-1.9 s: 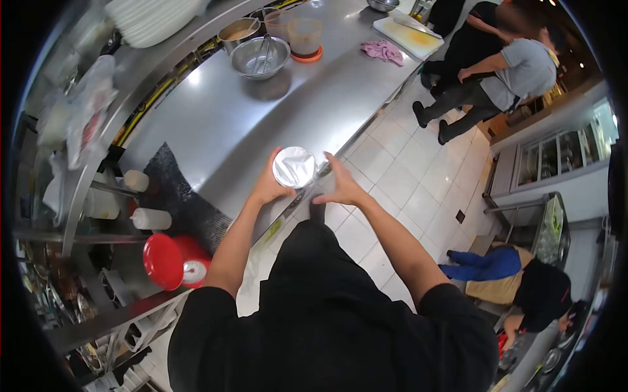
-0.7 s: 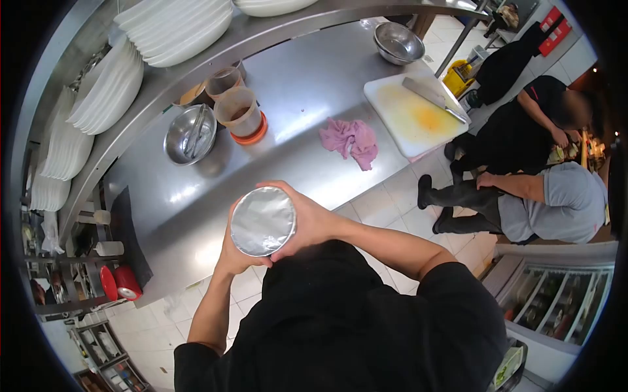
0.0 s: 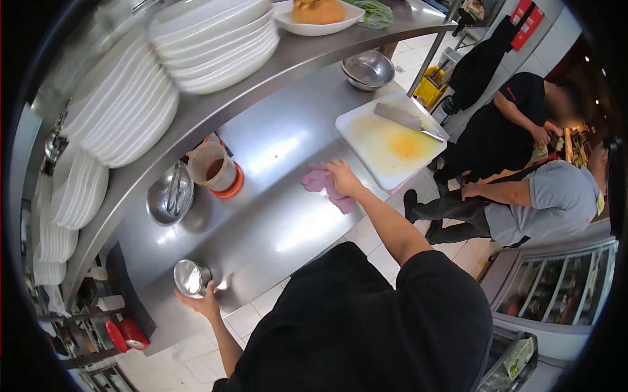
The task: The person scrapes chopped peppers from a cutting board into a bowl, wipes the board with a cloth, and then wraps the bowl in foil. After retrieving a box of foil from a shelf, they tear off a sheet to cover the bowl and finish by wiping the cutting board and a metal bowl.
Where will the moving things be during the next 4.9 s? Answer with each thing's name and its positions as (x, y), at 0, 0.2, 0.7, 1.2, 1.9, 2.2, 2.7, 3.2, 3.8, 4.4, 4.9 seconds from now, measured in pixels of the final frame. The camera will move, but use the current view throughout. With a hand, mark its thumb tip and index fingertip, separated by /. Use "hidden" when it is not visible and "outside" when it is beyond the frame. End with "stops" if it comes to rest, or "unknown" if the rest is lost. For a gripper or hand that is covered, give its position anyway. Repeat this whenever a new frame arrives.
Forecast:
crumpled pink cloth: (327, 185) (331, 171) (386, 134) (422, 110) (413, 125) (416, 131) (387, 175) (387, 160) (397, 125) (370, 136) (374, 121)
steel cleaver: (405, 120) (405, 120) (406, 116) (427, 88) (384, 147) (378, 161) (385, 165) (390, 160) (393, 170) (393, 168) (392, 163)
left hand: (208, 282)/(176, 289) (222, 251)/(203, 253) (430, 126)/(437, 119) (437, 92)/(443, 82) (401, 171)/(393, 163) (389, 191)/(375, 187) (403, 199)/(393, 198) (406, 198)/(396, 197) (399, 194)/(407, 194) (408, 185)/(408, 187) (410, 190)/(407, 195)
right hand: (331, 179)/(321, 168) (342, 169)/(333, 158) (390, 167)/(384, 158) (432, 113)/(432, 108) (416, 136)/(412, 123) (418, 134)/(418, 126) (391, 166)/(388, 161) (394, 162)/(389, 160) (404, 128)/(401, 122) (377, 136)/(377, 132) (377, 123)/(376, 121)

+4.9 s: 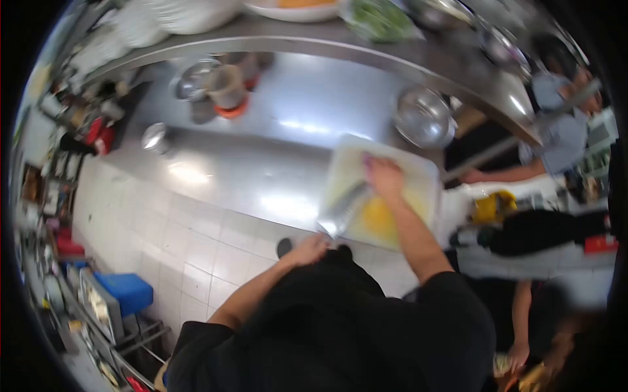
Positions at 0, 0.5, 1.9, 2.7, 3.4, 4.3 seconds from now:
crumpled pink cloth: (371, 164) (375, 168) (410, 168) (390, 273) (400, 285) (340, 110)
steel cleaver: (342, 211) (200, 160) (186, 148) stops
perforated steel bowl: (424, 118) (424, 118) (359, 164) (386, 276) (406, 282) (364, 257)
left hand: (329, 246)/(326, 248) (201, 180)/(196, 181) (313, 182)/(308, 163) (366, 284)/(363, 273) (376, 294)/(373, 284) (348, 282)/(340, 277)
right hand: (371, 167)/(374, 166) (372, 171)/(376, 159) (421, 168)/(420, 160) (403, 274)/(399, 270) (410, 288)/(407, 285) (343, 116)/(348, 105)

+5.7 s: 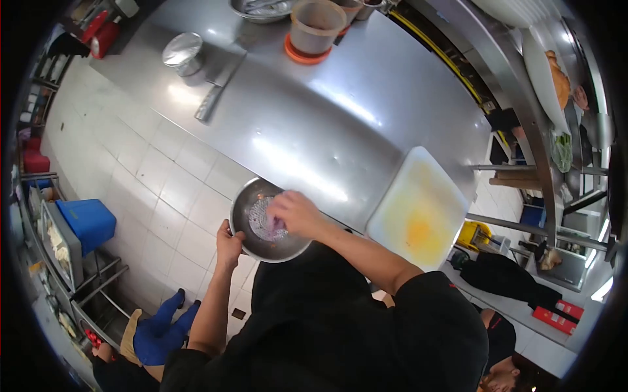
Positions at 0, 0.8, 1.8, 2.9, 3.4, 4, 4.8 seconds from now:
crumpled pink cloth: (275, 221) (272, 205) (365, 183) stops
perforated steel bowl: (270, 220) (246, 226) (286, 130) stops
stained white cutting board: (419, 211) (419, 211) (416, 211) (429, 124) (419, 91) (414, 87) (414, 87)
left hand: (242, 234)/(240, 227) (215, 244)/(213, 230) (369, 216)/(364, 213) (413, 104)/(407, 111) (395, 106)/(388, 107) (372, 245)/(374, 241) (408, 210)/(414, 188)
right hand: (278, 215)/(270, 212) (286, 212)/(280, 201) (435, 264)/(426, 271) (482, 176)/(473, 179) (464, 172)/(455, 179) (433, 272)/(434, 267) (445, 207)/(458, 195)

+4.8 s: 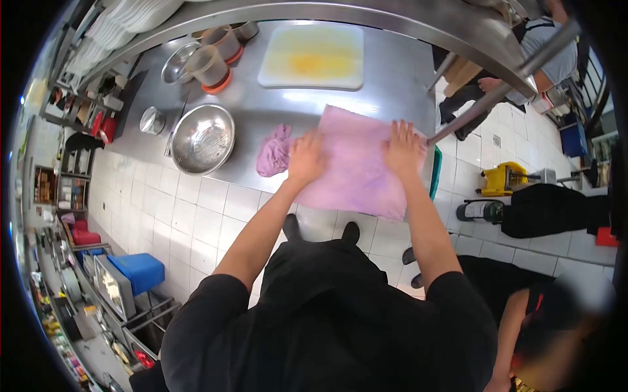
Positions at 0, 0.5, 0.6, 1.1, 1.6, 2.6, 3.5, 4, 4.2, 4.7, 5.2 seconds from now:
crumpled pink cloth: (275, 151) (270, 141) (286, 116) (261, 213) (422, 171) (287, 141) (311, 151) (221, 106) (230, 103) (248, 131) hidden
perforated steel bowl: (202, 139) (204, 140) (204, 146) (254, 236) (355, 241) (211, 183) (215, 141) (215, 141) (216, 142) (173, 136) (237, 118)
left hand: (330, 159)/(323, 136) (204, 168)/(194, 168) (199, 175)/(190, 171) (226, 240)/(224, 225) (329, 247)/(326, 232) (194, 209)/(195, 201) (179, 139)/(173, 138) (180, 139)/(180, 140) (199, 153)/(201, 152) (164, 161)/(163, 152) (218, 135)/(220, 125)
right hand: (381, 141)/(392, 122) (265, 144)/(264, 136) (282, 115)/(285, 107) (255, 211)/(254, 205) (423, 173)/(425, 166) (279, 121)/(275, 120) (314, 133)/(304, 129) (211, 84)/(206, 86) (221, 81)/(214, 83) (252, 111)/(246, 113) (264, 128)/(270, 128)

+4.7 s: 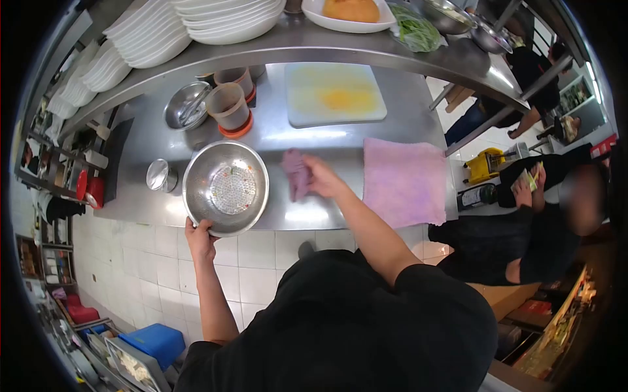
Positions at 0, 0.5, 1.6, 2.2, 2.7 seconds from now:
crumpled pink cloth: (296, 172) hidden (275, 187) stops
perforated steel bowl: (226, 188) (306, 159) (331, 175) (334, 170) (337, 112)
steel bowl with tongs: (188, 105) (188, 105) (173, 130) (338, 165) (342, 109)
left hand: (210, 221)/(203, 210) (281, 181)/(276, 170) (154, 161)/(153, 157) (290, 173)/(287, 167) (297, 102)/(296, 100)
right hand: (310, 151)/(299, 155) (345, 166)/(337, 166) (358, 191)/(360, 176) (376, 168)/(362, 170) (380, 98)/(363, 105)

